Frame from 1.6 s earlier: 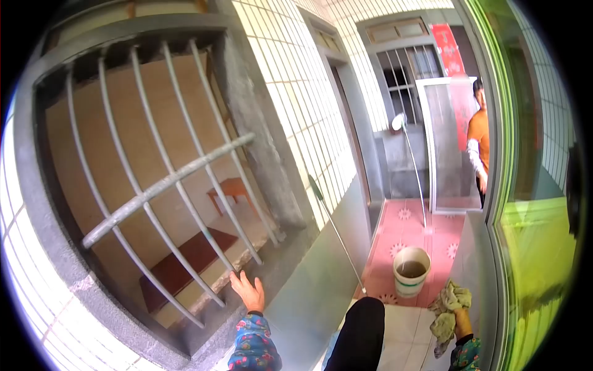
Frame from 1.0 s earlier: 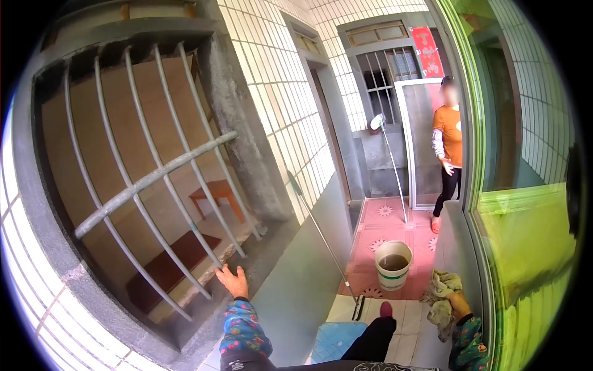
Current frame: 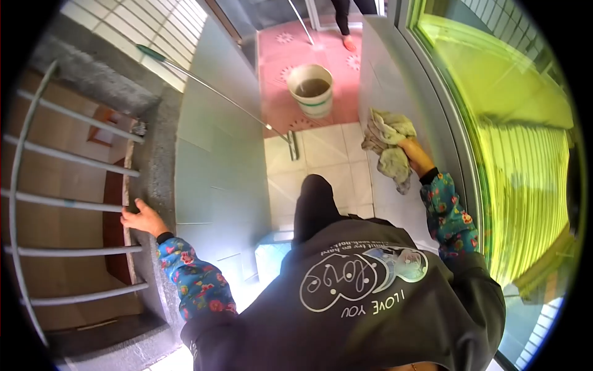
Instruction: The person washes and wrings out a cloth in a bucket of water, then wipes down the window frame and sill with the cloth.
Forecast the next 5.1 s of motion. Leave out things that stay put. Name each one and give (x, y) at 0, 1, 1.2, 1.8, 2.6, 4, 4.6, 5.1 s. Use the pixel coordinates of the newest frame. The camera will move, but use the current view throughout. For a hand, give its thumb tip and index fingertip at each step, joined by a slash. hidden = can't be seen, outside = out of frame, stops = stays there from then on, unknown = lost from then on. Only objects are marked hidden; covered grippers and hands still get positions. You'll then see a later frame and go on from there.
grey cleaning cloth: (389, 146) (320, 76) (323, 70) (304, 50) (314, 90) (308, 91) (312, 100) (313, 100)
left hand: (137, 198)/(123, 207) (125, 184)/(115, 195) (125, 184)/(115, 197) (254, 119)/(256, 121) (309, 88)/(308, 93) (304, 93)/(307, 98) (305, 97)/(307, 98) (302, 98)/(304, 102)
right hand: (392, 136)/(386, 129) (323, 64)/(321, 66) (325, 60)/(323, 62) (301, 56)/(301, 50) (316, 87)/(317, 83) (311, 94)/(311, 94) (312, 93)/(315, 96) (312, 104)/(314, 103)

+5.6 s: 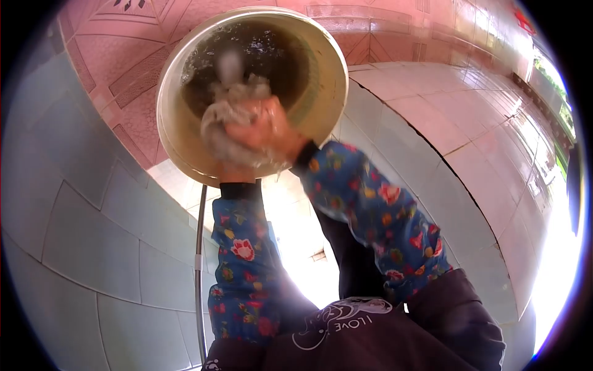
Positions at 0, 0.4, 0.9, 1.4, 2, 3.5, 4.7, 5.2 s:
grey cleaning cloth: (232, 116) (230, 94) (239, 98) (264, 140) (239, 140) (223, 102) (216, 97) (219, 111)
left hand: (247, 114)/(244, 104) (212, 115)/(197, 113) (230, 117)/(239, 109) (236, 152)/(239, 132) (247, 168)/(231, 139) (215, 118)/(224, 113) (211, 118)/(211, 115) (204, 117)/(212, 104)
right hand: (232, 128)/(228, 115) (249, 77)/(249, 70) (254, 120)/(253, 119) (303, 147)/(287, 135) (270, 130)/(256, 123) (228, 67)/(237, 63) (234, 73)/(227, 57) (230, 146)/(239, 140)

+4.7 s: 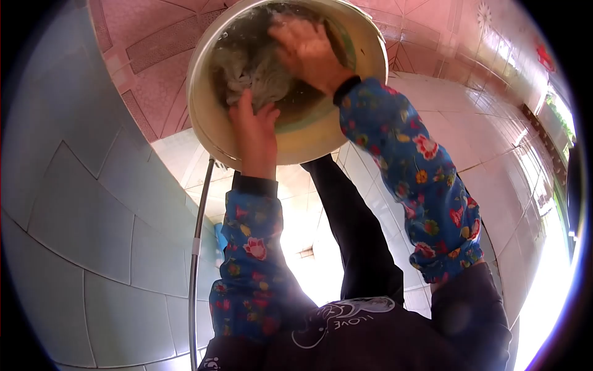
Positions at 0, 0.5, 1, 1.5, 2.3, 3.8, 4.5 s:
grey cleaning cloth: (256, 72) (265, 88) (279, 77) (274, 69) (323, 116) (294, 140) (304, 132)
left hand: (247, 93)/(243, 90) (245, 91)/(252, 78) (256, 87)/(262, 78) (255, 89)/(260, 84) (319, 160)/(305, 126) (279, 145)/(291, 127) (284, 141)/(297, 124)
right hand: (279, 51)/(276, 33) (274, 129)/(285, 125) (278, 42)/(285, 32) (279, 86)/(285, 70) (374, 61)/(342, 51) (296, 108)/(289, 90) (397, 124)/(379, 102)

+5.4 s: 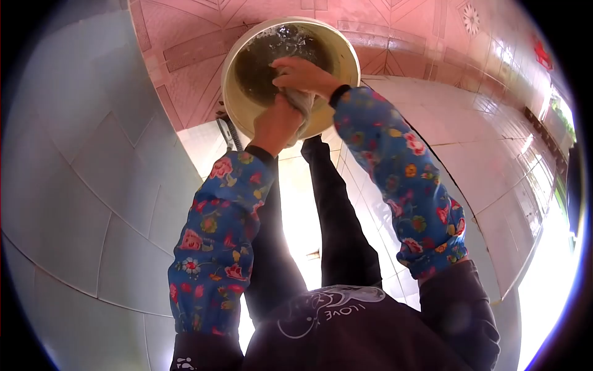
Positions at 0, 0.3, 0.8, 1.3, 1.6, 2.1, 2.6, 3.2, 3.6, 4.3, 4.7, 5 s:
grey cleaning cloth: (297, 107) (305, 117) (315, 116) (330, 154) (364, 188) (313, 137) (313, 140) (263, 110) (246, 132) (223, 129) stops
left hand: (298, 110)/(285, 103) (294, 104)/(287, 98) (277, 103)/(311, 94) (340, 148)/(315, 113) (374, 172)/(380, 159) (360, 184)/(360, 182) (350, 168)/(348, 168) (272, 107)/(261, 98) (246, 131)/(230, 126) (217, 129)/(198, 127) (221, 130)/(202, 126) (223, 133)/(203, 129)
right hand: (277, 83)/(276, 73) (309, 88)/(309, 79) (319, 125)/(331, 114) (361, 143)/(352, 130) (340, 144)/(327, 131) (304, 145)/(291, 140) (290, 132)/(292, 138) (292, 65)/(289, 58) (290, 113)/(288, 107) (289, 122)/(286, 118) (304, 111)/(303, 109) (302, 73)/(305, 70)

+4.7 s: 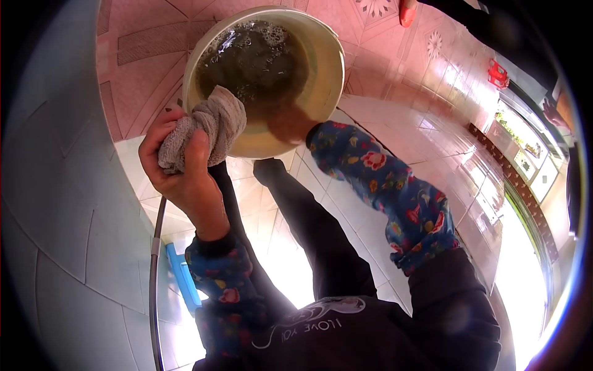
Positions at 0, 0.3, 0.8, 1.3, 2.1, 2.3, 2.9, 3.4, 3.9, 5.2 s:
grey cleaning cloth: (205, 131) (198, 134) (212, 122) (188, 123) (292, 190) (355, 271) outside outside hidden hidden
left hand: (197, 132)/(169, 124) (197, 139)/(167, 129) (206, 128)/(178, 117) (171, 133)/(144, 121) (281, 217)/(202, 168) (352, 316)/(263, 288) unknown
right hand: (272, 124)/(271, 121) (274, 80)/(278, 78) (291, 59)/(289, 52) (209, 101)/(204, 85) (319, 110)/(282, 118) (408, 173)/(365, 188) (529, 288)/(511, 308) (487, 333)/(506, 300) unknown

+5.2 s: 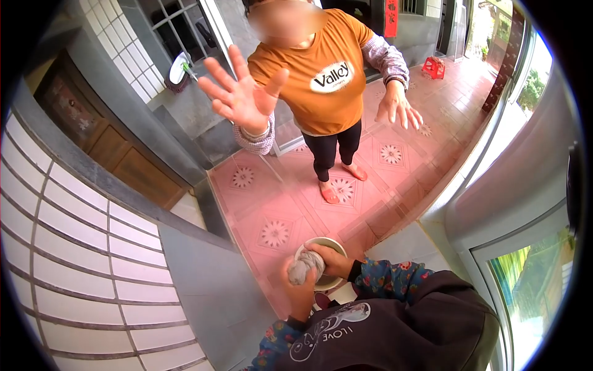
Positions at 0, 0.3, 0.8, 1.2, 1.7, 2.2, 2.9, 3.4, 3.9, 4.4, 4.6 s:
grey cleaning cloth: (305, 266) (306, 265) (307, 261) (308, 262) (312, 262) (312, 264) (312, 267) (318, 279) (318, 276) (308, 271) (308, 273)
left hand: (314, 270)/(294, 258) (315, 267)/(292, 256) (315, 265)/(296, 252) (316, 266)/(296, 253) (319, 266)/(303, 254) (319, 270)/(303, 256) (314, 268)/(307, 259) (327, 279)/(326, 272) (315, 272)/(318, 260) (302, 267)/(299, 247) (301, 271)/(294, 250)
right hand: (309, 265)/(303, 252) (308, 245)/(302, 250) (309, 239)/(303, 246) (310, 245)/(303, 246) (310, 257)/(302, 244) (313, 269)/(306, 247) (307, 248)/(299, 253) (306, 249)/(299, 255) (308, 268)/(298, 250) (304, 246)/(293, 251) (303, 248)/(295, 253)

